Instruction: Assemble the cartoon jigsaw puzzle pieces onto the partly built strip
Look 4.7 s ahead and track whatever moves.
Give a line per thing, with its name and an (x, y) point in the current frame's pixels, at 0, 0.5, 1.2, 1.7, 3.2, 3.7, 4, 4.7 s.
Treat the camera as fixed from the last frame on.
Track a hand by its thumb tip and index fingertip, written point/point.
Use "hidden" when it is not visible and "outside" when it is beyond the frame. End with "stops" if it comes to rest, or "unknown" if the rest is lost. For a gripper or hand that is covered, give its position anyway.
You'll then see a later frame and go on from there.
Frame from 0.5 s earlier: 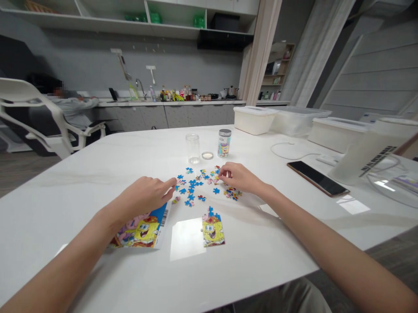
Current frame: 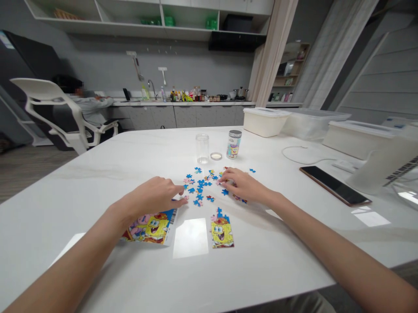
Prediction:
left hand: (187, 200)/(176, 199) (187, 197)/(176, 199) (185, 197)/(175, 200) (185, 197)/(176, 200) (177, 193)/(173, 194) (184, 197)/(170, 198) (172, 199)/(159, 206) (178, 193)/(162, 201)
right hand: (223, 184)/(219, 185) (214, 186)/(206, 185) (211, 186)/(207, 186) (213, 187)/(211, 186) (216, 185)/(207, 184) (217, 187)/(207, 186) (217, 187)/(207, 187) (216, 190)/(211, 190)

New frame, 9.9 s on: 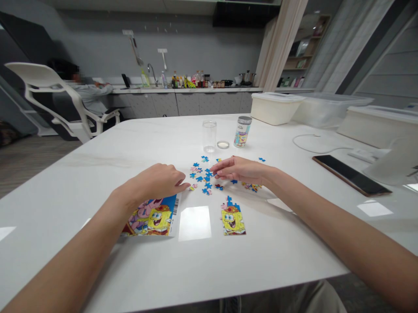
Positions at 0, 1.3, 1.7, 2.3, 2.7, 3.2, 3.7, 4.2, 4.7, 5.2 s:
small blue patterned jigsaw piece: (214, 172) (215, 169) (214, 172) (215, 171) (215, 172) (216, 172) (220, 177) (218, 175) (215, 170) (219, 183)
right hand: (216, 176)/(213, 172) (217, 176)/(216, 169) (218, 178)/(214, 170) (217, 179)/(215, 171) (217, 175)/(216, 169) (219, 176)/(217, 168) (224, 182)/(217, 169) (218, 175)/(216, 167) (217, 174)/(217, 168) (221, 188)/(215, 187)

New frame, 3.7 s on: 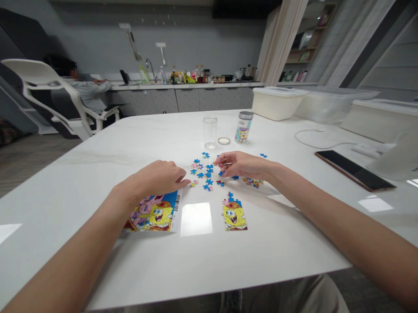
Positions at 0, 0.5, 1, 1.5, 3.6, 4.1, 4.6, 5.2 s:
left hand: (188, 181)/(174, 187) (188, 181)/(174, 186) (188, 182)/(174, 187) (188, 181)/(174, 186) (204, 185)/(209, 188) (201, 170)/(184, 177) (181, 189)/(161, 188) (185, 174)/(172, 179)
right hand: (225, 178)/(218, 165) (219, 171)/(217, 163) (218, 170)/(218, 164) (223, 184)/(216, 183) (192, 186)/(184, 175) (201, 171)/(182, 161) (252, 151)/(252, 151) (242, 156)/(234, 154)

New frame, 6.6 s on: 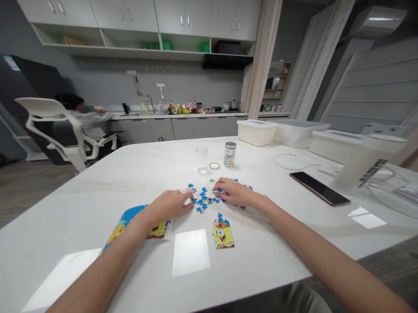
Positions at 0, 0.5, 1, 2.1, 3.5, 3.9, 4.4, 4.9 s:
right hand: (217, 195)/(212, 193) (216, 200)/(212, 201) (220, 200)/(217, 199) (221, 200)/(215, 202) (213, 194)/(214, 191) (217, 197)/(214, 197) (215, 201)/(213, 193) (220, 196)/(213, 192)

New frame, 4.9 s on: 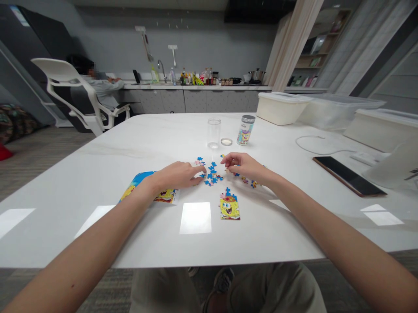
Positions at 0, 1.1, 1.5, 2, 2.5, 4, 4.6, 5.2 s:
left hand: (200, 178)/(203, 175) (200, 178)/(201, 174) (202, 179)/(203, 177) (201, 178)/(200, 177) (199, 177)/(198, 179) (201, 177)/(202, 176) (201, 178)/(195, 179) (200, 177)/(201, 174)
right hand: (229, 172)/(222, 166) (225, 172)/(224, 167) (224, 170)/(225, 167) (226, 169)/(228, 165) (223, 169)/(226, 167) (228, 159)/(230, 156) (226, 161)/(229, 156) (229, 164)/(229, 155)

